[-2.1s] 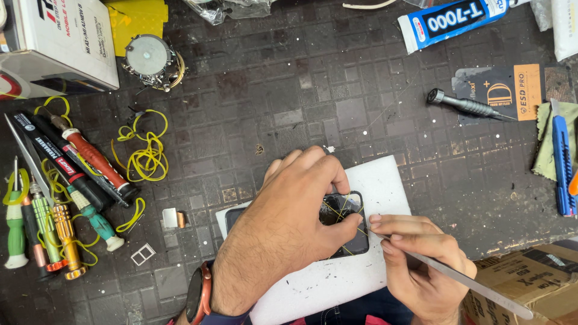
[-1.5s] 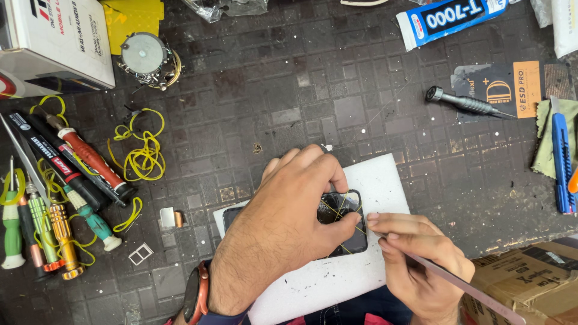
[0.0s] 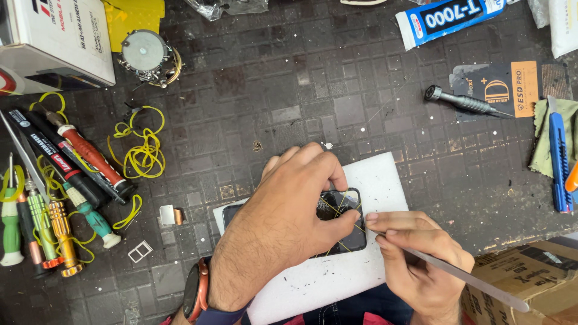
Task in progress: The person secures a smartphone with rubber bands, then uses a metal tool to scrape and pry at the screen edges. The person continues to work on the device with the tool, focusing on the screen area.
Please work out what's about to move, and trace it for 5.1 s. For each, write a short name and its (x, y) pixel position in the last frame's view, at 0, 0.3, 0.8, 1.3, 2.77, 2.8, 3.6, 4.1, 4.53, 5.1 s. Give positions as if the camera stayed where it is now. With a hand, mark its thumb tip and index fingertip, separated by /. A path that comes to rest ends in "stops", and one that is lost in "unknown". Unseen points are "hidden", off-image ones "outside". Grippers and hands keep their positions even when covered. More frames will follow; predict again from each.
long flat metal pry tool: (447, 268) (447, 269) (448, 266) (454, 261) (435, 267) (435, 267) (437, 271) (444, 264) (460, 225) (485, 205)
right hand: (378, 230)/(395, 232) (378, 231)/(394, 232) (376, 232)/(395, 233) (393, 226)/(404, 218) (380, 226)/(392, 223) (380, 225)/(392, 223) (379, 227)/(392, 225) (382, 227)/(396, 223) (406, 224)/(416, 213) (431, 215)/(455, 208)

